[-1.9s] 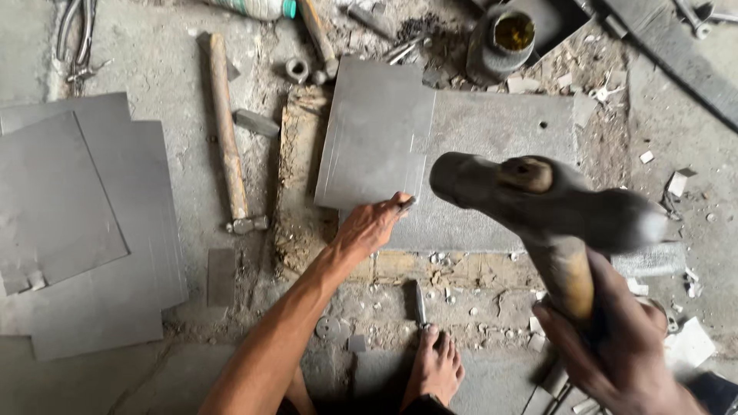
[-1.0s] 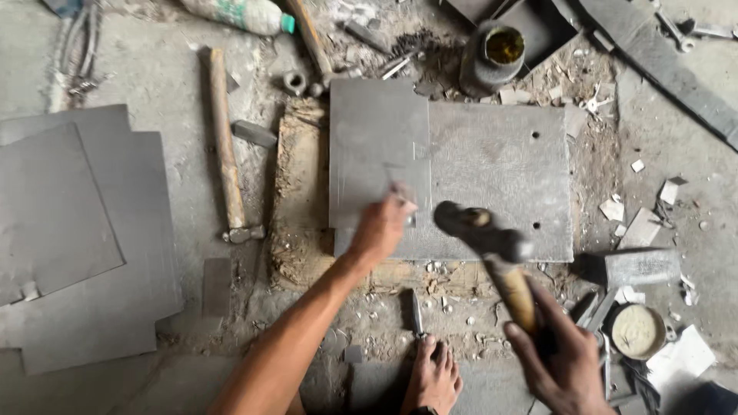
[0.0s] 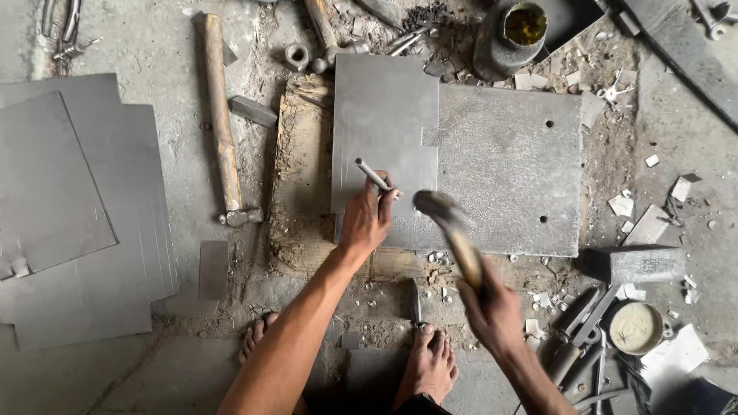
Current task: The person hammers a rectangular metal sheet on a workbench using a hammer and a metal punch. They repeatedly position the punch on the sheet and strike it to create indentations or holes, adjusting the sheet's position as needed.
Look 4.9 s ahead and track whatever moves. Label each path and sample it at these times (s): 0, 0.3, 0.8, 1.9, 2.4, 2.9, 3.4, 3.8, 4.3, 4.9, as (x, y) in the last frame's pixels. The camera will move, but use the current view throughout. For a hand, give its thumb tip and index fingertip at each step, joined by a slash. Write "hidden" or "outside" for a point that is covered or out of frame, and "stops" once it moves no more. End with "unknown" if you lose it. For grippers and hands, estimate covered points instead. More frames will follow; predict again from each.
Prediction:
ball-peen hammer with wooden handle: (464, 251) (484, 273) (454, 237) (481, 271) (478, 267) (497, 270) (520, 247) (511, 246) (506, 256) (533, 281)
slim metal punch: (376, 179) (373, 180) (369, 171) (328, 190) (341, 196) (378, 187) (421, 205) (418, 208) (411, 211) (441, 194)
notched rectangular metal sheet: (386, 136) (386, 136) (386, 136) (390, 139) (391, 147) (391, 147) (391, 147) (391, 147) (391, 147) (385, 160)
left hand: (388, 188)/(387, 179) (389, 190)/(387, 182) (387, 186)/(385, 176) (335, 209)/(323, 211) (353, 192)/(343, 179) (386, 186)/(378, 156) (408, 202)/(429, 199) (403, 211)/(436, 203) (405, 201)/(426, 199) (416, 210)/(425, 198)
right hand: (463, 281)/(476, 247) (475, 292)/(495, 258) (459, 275)/(473, 250) (478, 311)/(498, 291) (478, 309)/(498, 287) (504, 326)/(524, 294) (532, 326)/(549, 273) (538, 325)/(554, 281) (525, 322)/(540, 280) (526, 340)/(549, 302)

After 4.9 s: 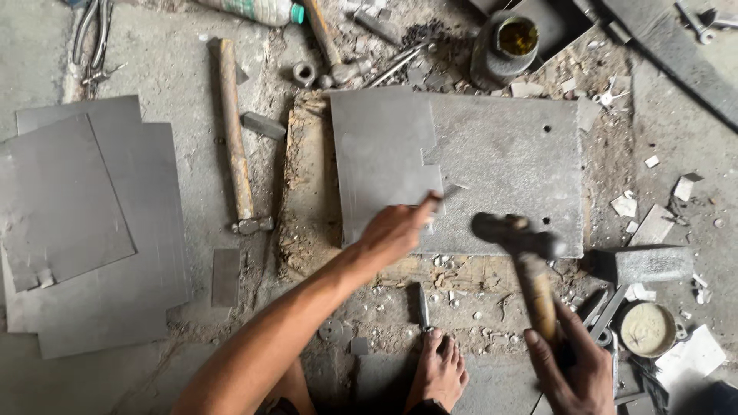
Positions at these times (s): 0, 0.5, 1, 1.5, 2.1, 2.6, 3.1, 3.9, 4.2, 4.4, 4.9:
ball-peen hammer with wooden handle: (533, 280) (458, 272) (455, 249) (452, 259) (477, 287) (479, 287) (480, 286) (493, 285) (681, 369) (504, 234) (581, 265)
slim metal punch: (441, 198) (379, 179) (380, 168) (378, 169) (334, 128) (316, 169) (320, 166) (365, 181) (423, 205) (420, 204) (415, 209)
notched rectangular metal sheet: (386, 165) (384, 153) (384, 153) (384, 153) (384, 156) (353, 145) (358, 143) (355, 156) stops
left hand: (417, 214)/(426, 202) (384, 189)/(382, 173) (388, 192)/(382, 167) (386, 189)/(382, 171) (343, 143)/(338, 155) (337, 176)/(316, 181) (336, 172)/(314, 178) (377, 184)/(375, 172) (415, 201)/(427, 196) (416, 209)/(433, 196) (404, 209)/(423, 202)
right hand: (528, 338)/(549, 301) (457, 310)/(465, 276) (468, 298)/(482, 272) (456, 294)/(468, 265) (478, 324)/(491, 309) (480, 323)/(495, 309) (482, 325)/(497, 308) (502, 334)/(517, 312) (584, 352)/(606, 319) (536, 316)/(552, 273) (555, 309)/(578, 268)

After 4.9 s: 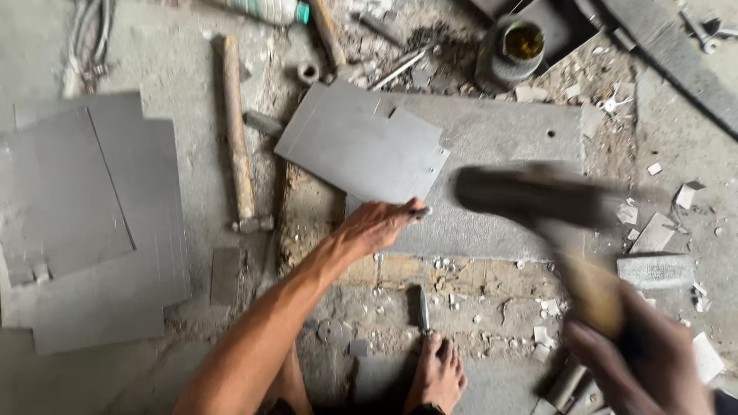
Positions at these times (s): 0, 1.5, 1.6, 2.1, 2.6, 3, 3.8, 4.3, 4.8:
ball-peen hammer with wooden handle: (577, 263) (489, 260) (509, 292) (473, 255) (458, 234) (456, 238) (505, 257) stops
slim metal punch: (416, 214) (385, 172) (382, 173) (381, 175) (377, 176) (361, 176) (302, 193) (310, 186) (313, 195)
notched rectangular metal sheet: (363, 150) (363, 150) (363, 150) (363, 150) (363, 150) (363, 150) (369, 165) (371, 161) (386, 156)
left hand: (405, 214)/(423, 207) (395, 179)/(393, 168) (395, 179)/(392, 168) (390, 180)/(388, 171) (388, 181)/(383, 171) (374, 176)/(364, 162) (304, 205)/(282, 204) (318, 203)/(301, 198) (335, 208)/(311, 204)
right hand: (552, 306)/(574, 266) (489, 295)/(504, 268) (487, 296)/(499, 277) (462, 276)/(471, 247) (462, 267)/(472, 246) (465, 263)/(475, 243) (499, 295)/(513, 282) stops

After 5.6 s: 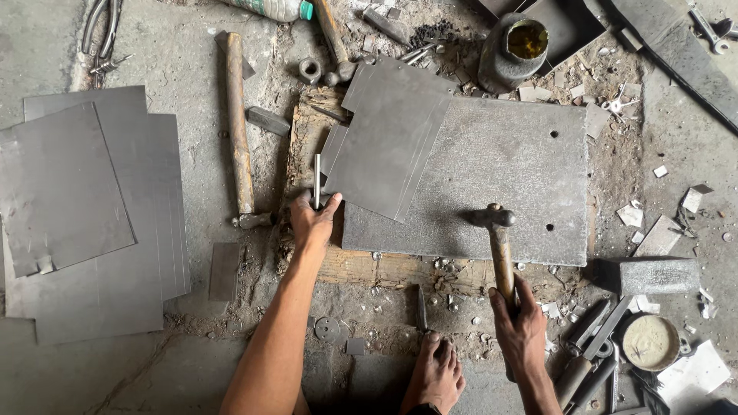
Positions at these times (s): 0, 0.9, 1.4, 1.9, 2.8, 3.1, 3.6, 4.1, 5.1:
ball-peen hammer with wooden handle: (502, 256) (497, 263) (500, 239) (478, 240) (527, 288) (499, 287) (482, 274) (522, 329) (487, 277)
slim metal punch: (317, 184) (370, 186) (419, 201) (404, 203) (416, 176) (312, 175) (324, 187) (325, 188) (328, 165)
left hand: (339, 194)/(310, 191) (379, 190)/(374, 165) (403, 207)/(425, 199) (401, 212)/(421, 199) (409, 193)/(419, 171) (321, 187)/(304, 177) (338, 201)/(315, 203) (337, 198)/(307, 195) (337, 177)/(312, 172)
right hand: (495, 293)/(511, 279) (499, 311)/(515, 288) (523, 312)/(531, 295) (517, 305)/(525, 283) (524, 347)/(548, 308) (504, 341)/(523, 303) (482, 307)/(497, 274) (473, 318)/(475, 294) (487, 316)/(499, 306)

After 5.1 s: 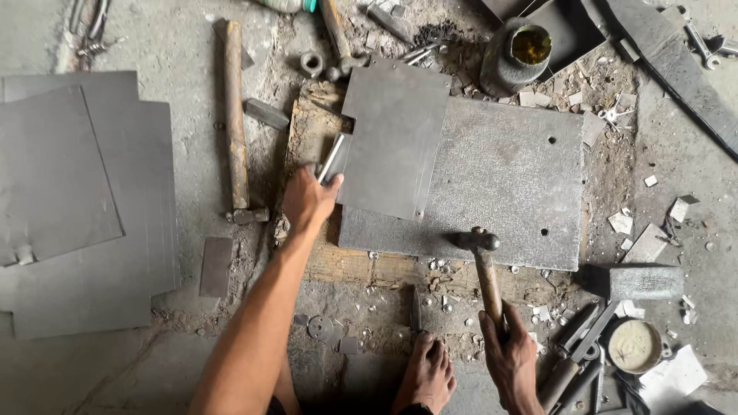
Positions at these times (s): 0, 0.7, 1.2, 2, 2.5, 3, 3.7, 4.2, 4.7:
ball-peen hammer with wooden handle: (487, 277) (491, 277) (490, 278) (491, 277) (491, 274) (683, 299) (490, 231) (493, 256) (507, 300)
slim metal punch: (330, 160) (330, 165) (344, 184) (331, 177) (351, 186) (425, 200) (412, 201) (410, 208) (392, 253)
notched rectangular metal sheet: (392, 139) (392, 151) (376, 140) stops
left hand: (339, 172)/(314, 166) (343, 189)/(326, 179) (367, 199)/(356, 204) (342, 175)/(343, 169) (363, 192)/(343, 168) (404, 205)/(420, 197) (398, 209)/(418, 200) (397, 212)/(422, 198) (401, 224)/(410, 225)
right hand: (486, 316)/(498, 306) (490, 316)/(496, 307) (489, 315)/(496, 306) (489, 315)/(495, 313) (490, 314)/(499, 305) (612, 371)/(628, 330) (565, 327)/(589, 283) (515, 316)/(527, 281) (512, 350)/(526, 335)

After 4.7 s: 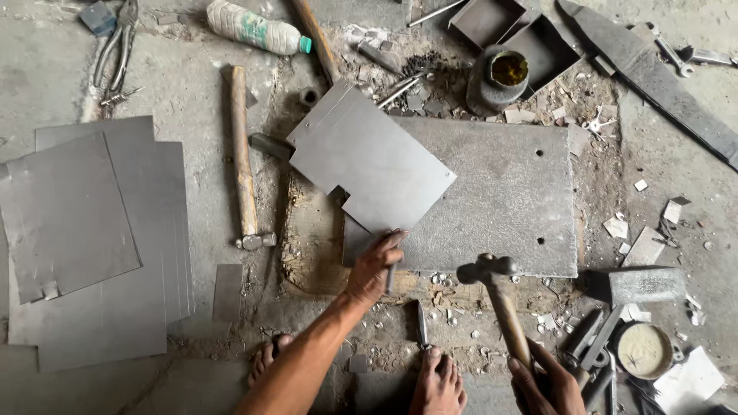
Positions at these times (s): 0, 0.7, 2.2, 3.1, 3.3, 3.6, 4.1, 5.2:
ball-peen hammer with wooden handle: (504, 309) (501, 292) (440, 253) (475, 293) (472, 290) (474, 289) (486, 290) (622, 293)
slim metal punch: (390, 267) (392, 183) (380, 181) (377, 210) (375, 222) (371, 226) (372, 203) (411, 224)
notched rectangular metal sheet: (370, 161) (373, 162) (373, 162) (362, 157) (357, 162) stops
left hand: (398, 239)/(405, 239) (399, 196)/(400, 176) (389, 189)/(387, 177) (377, 212)/(380, 209) (379, 228)/(383, 225) (375, 229)/(377, 227) (384, 211)/(383, 203) (402, 224)/(409, 223)
right hand: (511, 358)/(526, 344) (509, 350)/(528, 316) (452, 293)/(459, 280) (476, 329)/(485, 318) (474, 327)/(485, 318) (475, 327)/(485, 323) (481, 330)/(498, 315) (571, 342)/(585, 293)

